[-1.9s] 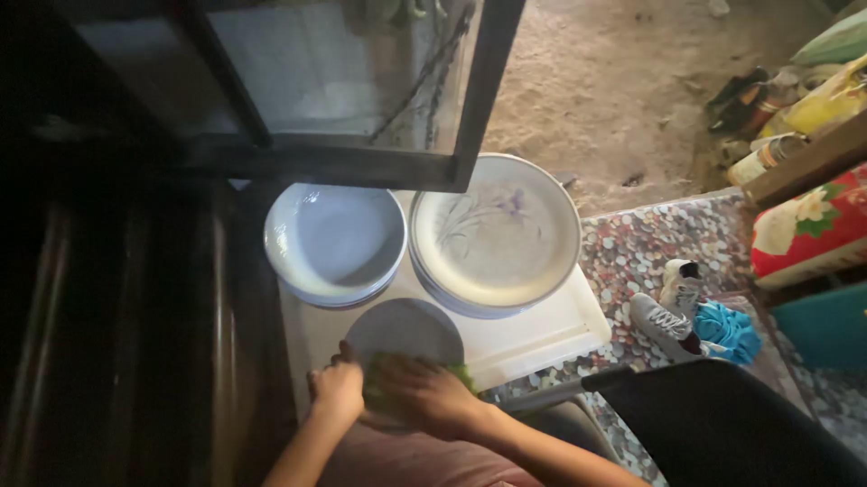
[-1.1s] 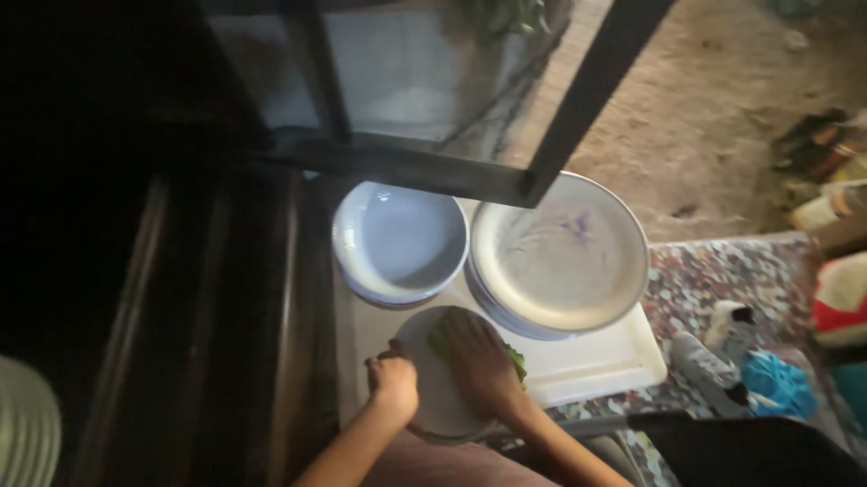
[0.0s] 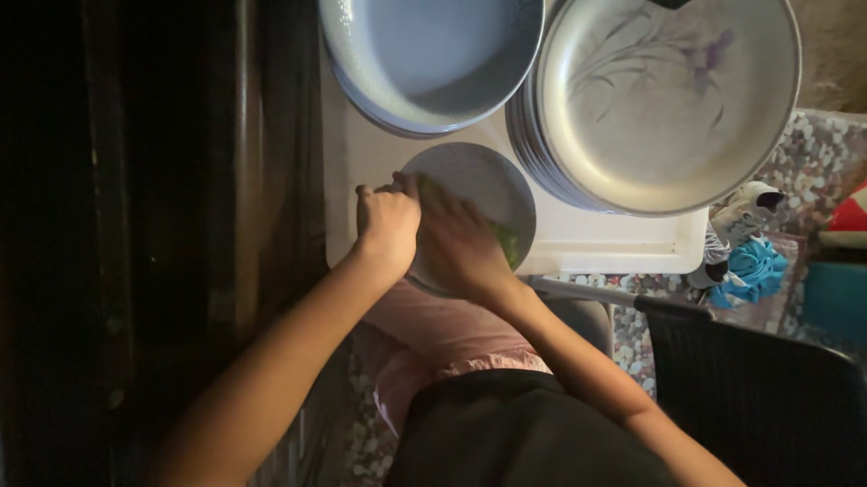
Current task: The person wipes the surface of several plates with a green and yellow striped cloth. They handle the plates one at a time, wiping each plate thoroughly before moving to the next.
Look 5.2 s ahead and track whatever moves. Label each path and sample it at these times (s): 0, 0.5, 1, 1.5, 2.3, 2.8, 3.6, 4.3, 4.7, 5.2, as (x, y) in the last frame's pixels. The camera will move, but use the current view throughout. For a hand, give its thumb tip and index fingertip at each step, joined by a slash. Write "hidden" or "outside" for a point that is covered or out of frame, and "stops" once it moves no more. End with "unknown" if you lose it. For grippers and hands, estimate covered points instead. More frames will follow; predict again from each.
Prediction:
green and yellow striped cloth: (463, 225) (487, 245) (472, 219) (448, 249) (490, 249) (469, 221) (460, 276) (486, 237) (459, 222) (443, 270)
small blue patterned plate: (465, 219) (454, 245) (457, 246) (456, 248) (454, 249) stops
left hand: (391, 209)/(395, 174) (388, 247)/(389, 206) (389, 256)/(394, 234) (388, 254)/(389, 234) (392, 258)/(391, 209) (390, 255)/(387, 211) (389, 261)/(383, 205) (385, 260)/(380, 208) stops
right hand: (419, 242)/(402, 201) (469, 270)/(446, 224) (447, 235)/(438, 185) (408, 282)/(392, 242) (479, 264)/(463, 228) (442, 226)/(430, 194) (448, 294)/(416, 265) (450, 246)/(443, 210) (424, 234)/(422, 201) (399, 282)/(380, 246)

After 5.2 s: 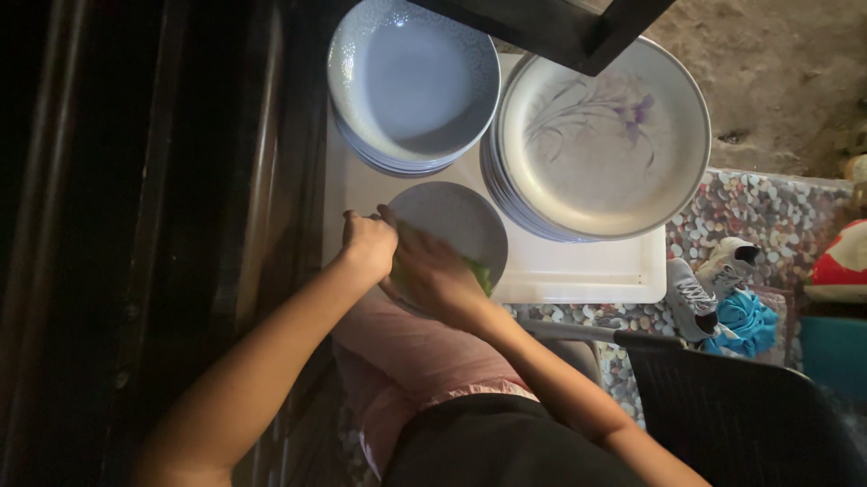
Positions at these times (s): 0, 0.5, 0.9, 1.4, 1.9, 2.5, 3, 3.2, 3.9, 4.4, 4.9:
green and yellow striped cloth: (436, 268) (468, 268) (468, 231) (433, 251) (448, 267) (444, 283) (446, 315) (477, 326) (648, 216) (633, 211) (620, 204)
small blue patterned plate: (442, 249) (448, 255) (451, 258) (448, 259) (453, 266) (477, 279) (504, 320) (604, 354) (793, 221) (779, 213) (812, 207)
left hand: (375, 253)/(378, 204) (382, 265)/(380, 206) (379, 256)/(380, 209) (377, 271)/(378, 212) (376, 262)/(378, 210) (398, 261)/(367, 256) (373, 306)/(362, 314) (396, 325)/(383, 326) (580, 210)/(543, 188) (564, 213)/(522, 192) (559, 214)/(526, 202)
right hand: (392, 277)/(376, 240) (451, 288)/(432, 254) (432, 242)/(428, 209) (393, 274)/(383, 232) (425, 288)/(414, 266) (473, 297)/(503, 242) (486, 324)/(502, 266) (522, 337)/(535, 261) (687, 231)/(730, 171) (670, 220)/(708, 159) (659, 215)/(692, 154)

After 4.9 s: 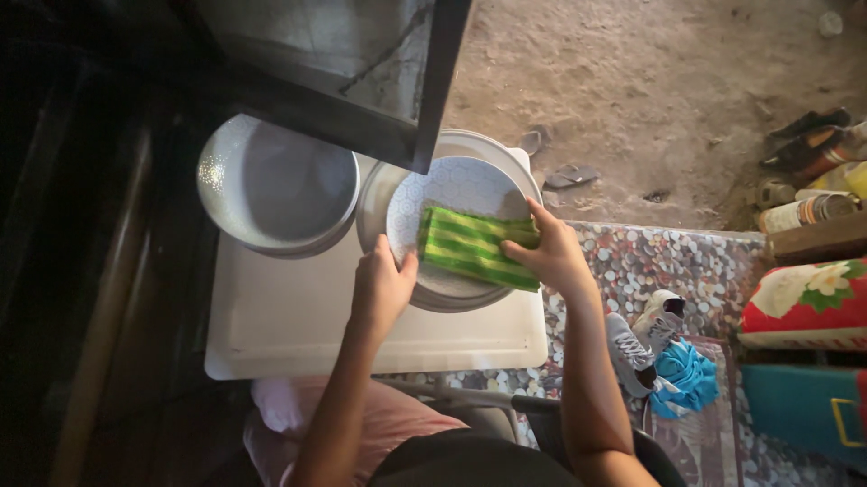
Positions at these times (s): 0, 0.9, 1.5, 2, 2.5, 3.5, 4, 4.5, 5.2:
green and yellow striped cloth: (480, 246) (458, 243) (466, 247) (466, 247) (466, 247) (468, 290) (480, 260) (435, 262) (482, 299)
small blue patterned plate: (459, 226) (436, 241) (420, 272) (420, 272) (420, 272) (420, 272) (438, 294) stops
stack of large white floral plates: (451, 216) (451, 216) (454, 216) (447, 207) (444, 220) (448, 273) stops
left hand: (415, 258)/(393, 250) (402, 255)/(375, 236) (376, 247)/(371, 247) (376, 236)/(363, 237) (372, 247)/(360, 250) (408, 311)/(350, 236) (435, 348)/(373, 261) stops
right hand: (497, 251)/(520, 200) (457, 219)/(458, 170) (557, 201)/(536, 211) (531, 225)/(507, 232) (528, 242)/(503, 244) (487, 297)/(488, 271) (462, 286)/(446, 259) (414, 300)/(394, 245) (451, 323)/(438, 290)

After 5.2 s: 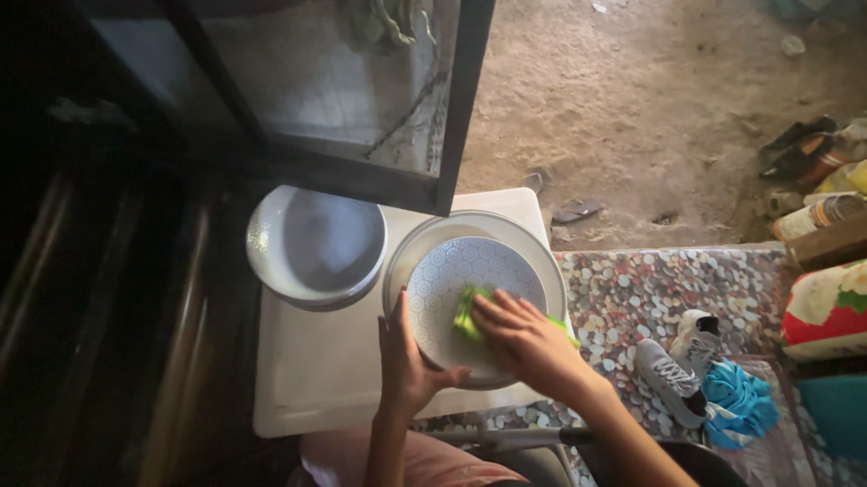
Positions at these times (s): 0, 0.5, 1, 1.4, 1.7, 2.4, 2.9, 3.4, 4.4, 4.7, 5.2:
green and yellow striped cloth: (512, 321) (491, 277) (467, 317) (490, 336) (513, 312) (466, 296) (487, 338) (514, 312) (465, 302) (477, 335) (521, 307)
small blue patterned plate: (475, 307) (473, 307) (480, 303) (499, 301) (500, 306) (497, 308) (495, 311) (497, 309) (490, 311) (492, 313) (496, 316)
right hand: (485, 346)/(469, 315) (461, 289)/(456, 247) (436, 374)/(421, 301) (464, 378)/(447, 324) (496, 339)/(475, 296) (444, 351)/(426, 276) (451, 386)/(438, 337) (490, 331)/(477, 291) (448, 340)/(424, 283) (445, 380)/(430, 335) (499, 323)/(485, 295)

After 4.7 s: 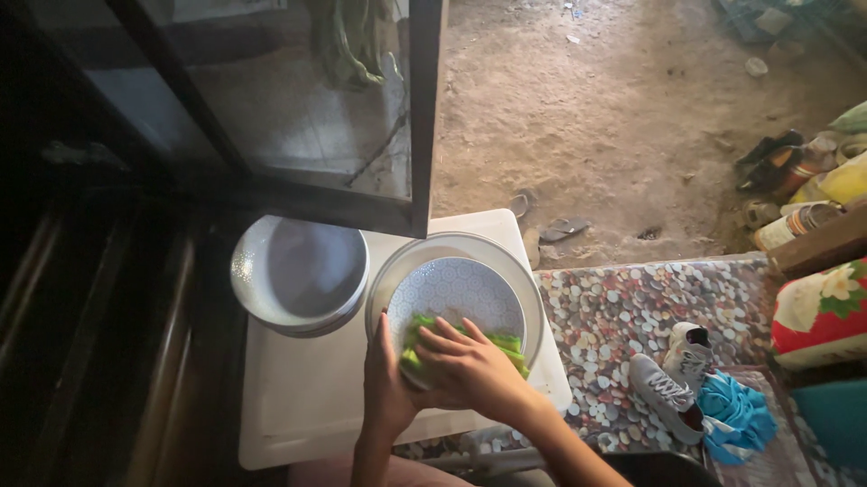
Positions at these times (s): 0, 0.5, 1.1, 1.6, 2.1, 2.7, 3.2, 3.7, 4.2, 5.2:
green and yellow striped cloth: (462, 352) (505, 323) (470, 299) (460, 353) (495, 326) (467, 292) (454, 334) (506, 348) (502, 294) (472, 344)
right hand: (428, 397)/(412, 353) (480, 339)/(466, 312) (435, 310)/(433, 272) (413, 402)/(406, 344) (479, 359)/(454, 307) (433, 307)/(429, 266) (420, 386)/(401, 322) (477, 373)/(451, 339) (467, 304)/(461, 271) (423, 394)/(422, 331)

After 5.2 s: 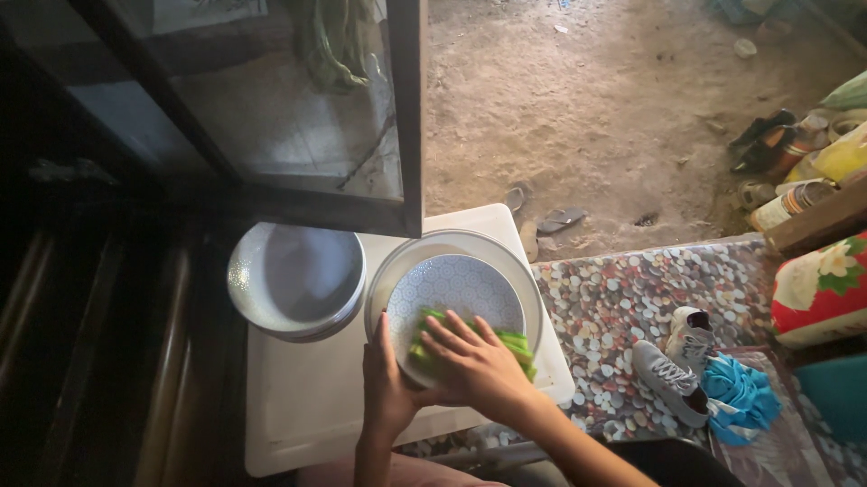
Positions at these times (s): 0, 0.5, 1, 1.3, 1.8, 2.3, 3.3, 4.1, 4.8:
green and yellow striped cloth: (470, 348) (501, 310) (473, 289) (446, 314) (479, 359) (510, 317) (465, 350) (496, 300) (446, 325)
right hand: (422, 400)/(419, 336) (470, 325)/(463, 291) (437, 297)/(438, 257) (420, 349)/(402, 295) (468, 387)/(427, 361) (484, 343)/(471, 300) (420, 401)/(411, 338) (470, 317)/(461, 282) (422, 387)/(394, 319)

